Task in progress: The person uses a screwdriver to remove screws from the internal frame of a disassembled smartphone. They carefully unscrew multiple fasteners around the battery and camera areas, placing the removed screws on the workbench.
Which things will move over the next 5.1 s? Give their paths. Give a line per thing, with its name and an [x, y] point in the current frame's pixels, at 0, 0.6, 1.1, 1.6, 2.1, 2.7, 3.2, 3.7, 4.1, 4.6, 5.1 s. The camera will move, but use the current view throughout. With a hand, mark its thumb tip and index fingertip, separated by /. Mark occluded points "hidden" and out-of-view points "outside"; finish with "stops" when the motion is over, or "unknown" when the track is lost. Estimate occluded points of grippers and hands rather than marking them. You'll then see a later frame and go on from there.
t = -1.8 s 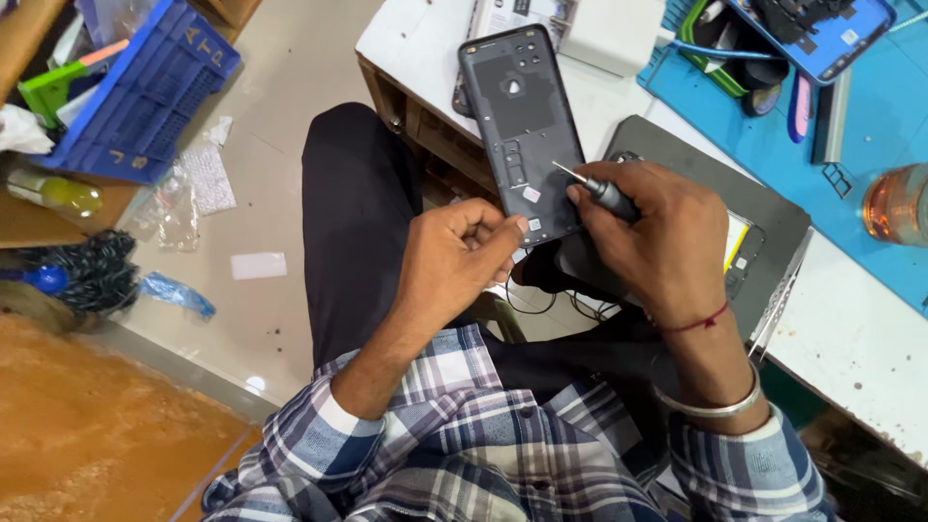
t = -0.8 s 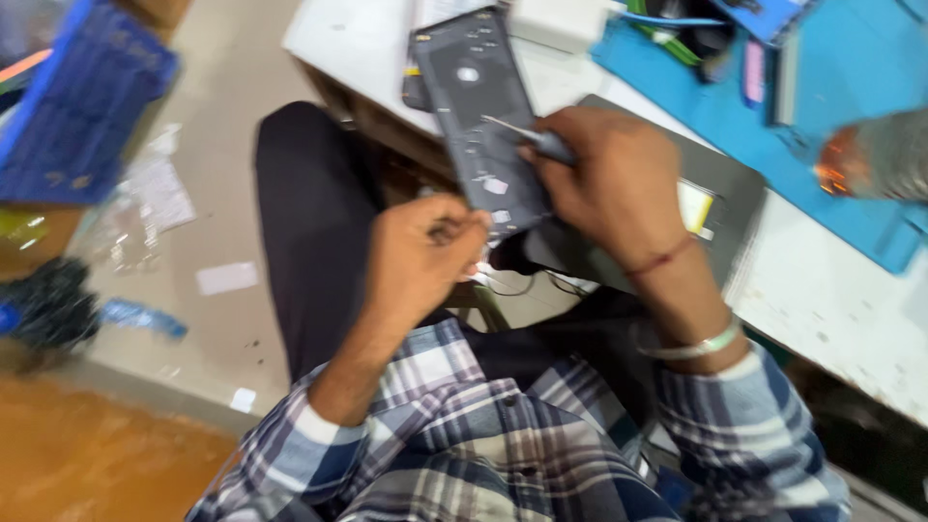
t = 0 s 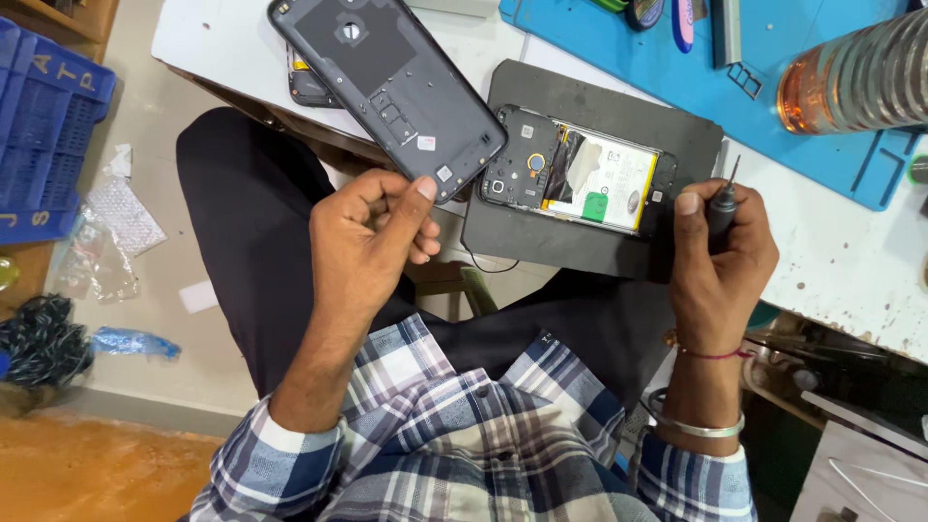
black phone back cover: [389, 87] [357, 65] [357, 72] [355, 70] [352, 69] [361, 64] [361, 70] stops
grey precision screwdriver with red cap: [721, 218] [579, 185] [566, 178] [570, 193] [726, 166] [698, 258] [656, 297] [659, 158] [636, 108] [622, 112] [626, 117]
left hand: [427, 185]/[428, 201] [435, 145]/[434, 173] [433, 151]/[435, 172] [433, 151]/[435, 172] [432, 147]/[433, 171] [438, 146]/[438, 172] stops
right hand: [687, 195]/[689, 205] [567, 180]/[573, 171] [541, 171]/[549, 164] [549, 190]/[538, 165] [707, 185]/[752, 125] [703, 295]/[710, 216] [659, 310]/[672, 282] [694, 135]/[756, 85] [626, 97]/[787, 13] [619, 98]/[797, 13] [618, 100]/[798, 13]

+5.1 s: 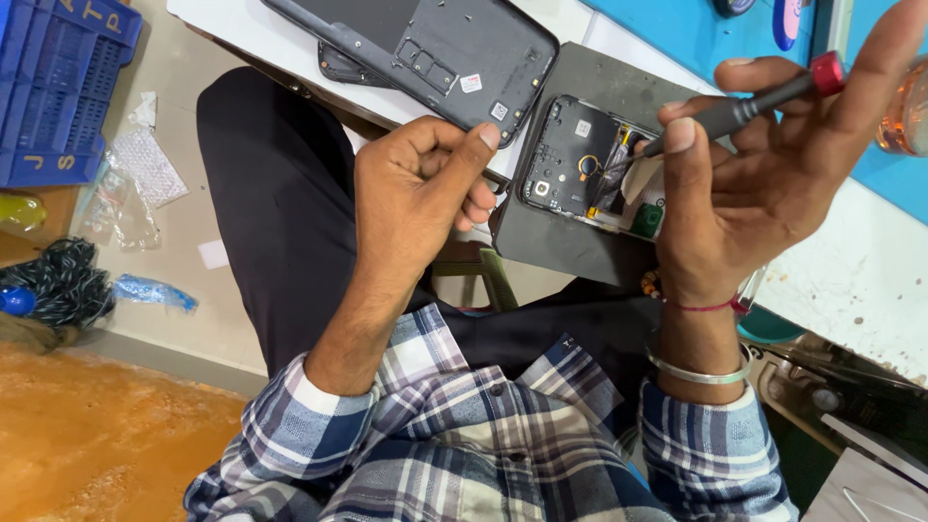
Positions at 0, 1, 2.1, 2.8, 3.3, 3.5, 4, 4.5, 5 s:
black phone back cover: [413, 38] [412, 35] [408, 36] [390, 31] [387, 14] stops
grey precision screwdriver with red cap: [721, 119] [720, 123] [680, 160] [671, 179] [674, 162] [666, 166] [662, 153] [667, 140] [674, 130]
left hand: [492, 130]/[487, 160] [488, 130]/[487, 158] [489, 128]/[487, 154] [484, 122]/[480, 150] [517, 208]/[493, 165] [545, 195]/[499, 137] [558, 191]/[510, 128] stops
right hand: [714, 97]/outside [704, 106]/outside [638, 164]/[784, 141] [630, 189]/[692, 151] [631, 171]/[690, 136] [624, 175]/[680, 131] [627, 170]/[695, 116] [629, 120]/[717, 91] [642, 135]/[716, 95]

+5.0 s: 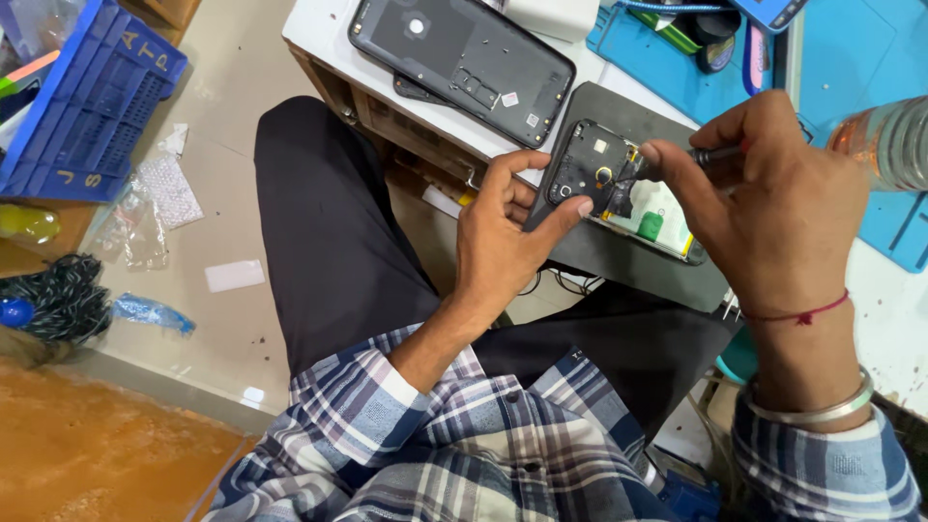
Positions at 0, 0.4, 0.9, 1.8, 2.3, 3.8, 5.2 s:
grey precision screwdriver with red cap: [682, 161] [686, 170] [682, 174] [711, 107] [491, 41] [608, 234] [693, 217]
right hand: [657, 164]/[713, 136] [654, 184]/[708, 125] [657, 187]/[681, 122] [643, 110]/[645, 45] [472, 60]/[488, 49] [605, 225]/[608, 214] [658, 226]/[804, 216]

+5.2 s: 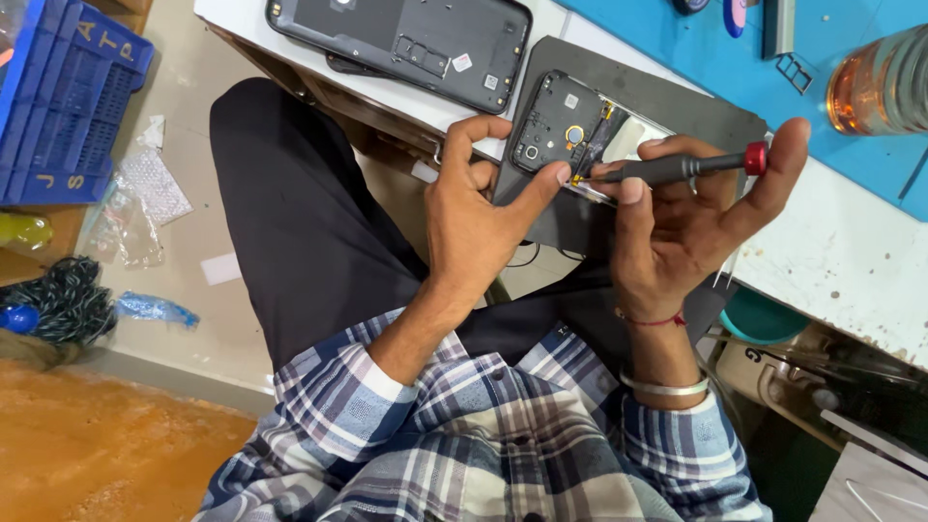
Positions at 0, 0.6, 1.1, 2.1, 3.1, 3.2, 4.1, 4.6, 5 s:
grey precision screwdriver with red cap: [667, 171] [650, 172] [627, 168] [609, 158] [632, 140] [618, 164] [387, 28] outside [632, 229]
left hand: [558, 173]/[504, 130] [559, 169]/[505, 124] [552, 170]/[500, 128] [548, 162]/[496, 124] [542, 167]/[504, 120] [545, 167]/[507, 115] [537, 172]/[502, 129] [532, 169]/[497, 124] [570, 208]/[578, 185]
right hand: [630, 185]/[789, 159] [610, 184]/[752, 157] [615, 147]/[654, 122] [576, 192]/[601, 140] [601, 159]/[648, 94] [602, 194]/[623, 116] [374, 56]/[344, 25] outside [614, 223]/[605, 201]

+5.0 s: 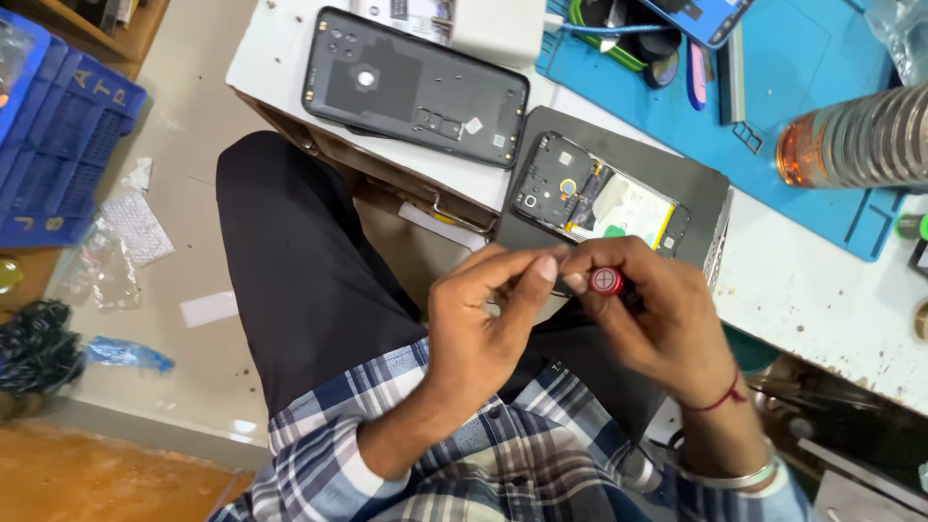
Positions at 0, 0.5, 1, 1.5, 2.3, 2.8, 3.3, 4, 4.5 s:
grey precision screwdriver with red cap: [605, 286] [638, 300] [646, 297] [667, 158] [647, 152] [711, 138] [710, 146] [696, 137] [695, 136]
left hand: [551, 269]/[557, 248] [584, 304]/[580, 280] [587, 280]/[593, 281] [584, 243]/[571, 201] [564, 244]/[555, 207] [565, 244]/[557, 203] [585, 242]/[590, 190] [579, 247]/[585, 199] [579, 245]/[585, 199]
right hand: [590, 280]/[581, 262] [607, 288]/[606, 271] [611, 283]/[610, 270] [615, 170]/[617, 159] [596, 175]/[590, 153] [721, 117]/[744, 84] [678, 179]/[805, 120] [659, 149]/[788, 107] [654, 155]/[790, 108]

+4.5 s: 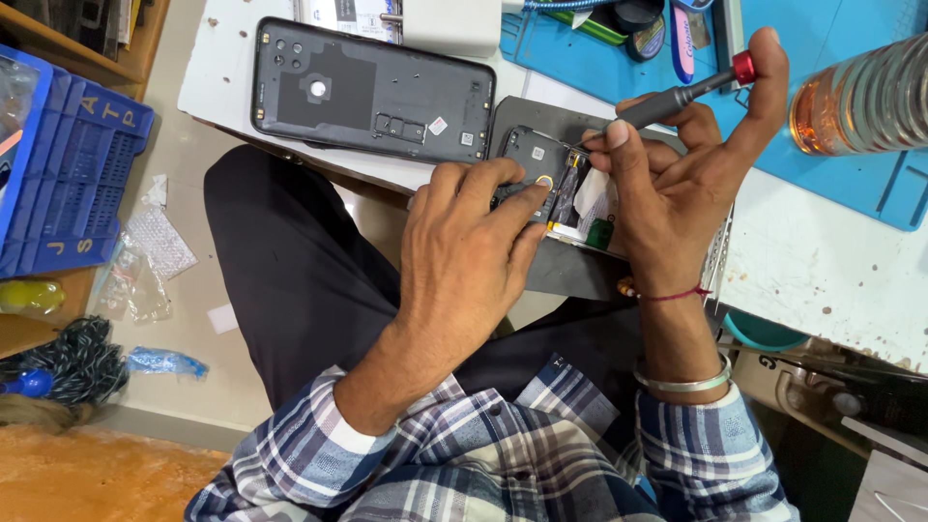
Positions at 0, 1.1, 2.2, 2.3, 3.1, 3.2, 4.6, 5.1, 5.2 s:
grey precision screwdriver with red cap: [664, 104] [618, 126] [620, 112] [626, 111] [630, 109] [625, 112] [631, 65] [468, 83] [468, 83]
left hand: [541, 234]/[542, 184] [533, 231]/[533, 190] [550, 342]/[553, 331] stops
right hand: [619, 130]/[772, 61] [602, 145]/[691, 89] [580, 122]/[604, 40] [571, 126]/[597, 84] [596, 124]/[644, 83] [575, 148]/[628, 66] [567, 77]/[554, 33] [422, 91]/[420, 72] [423, 92]/[424, 76]

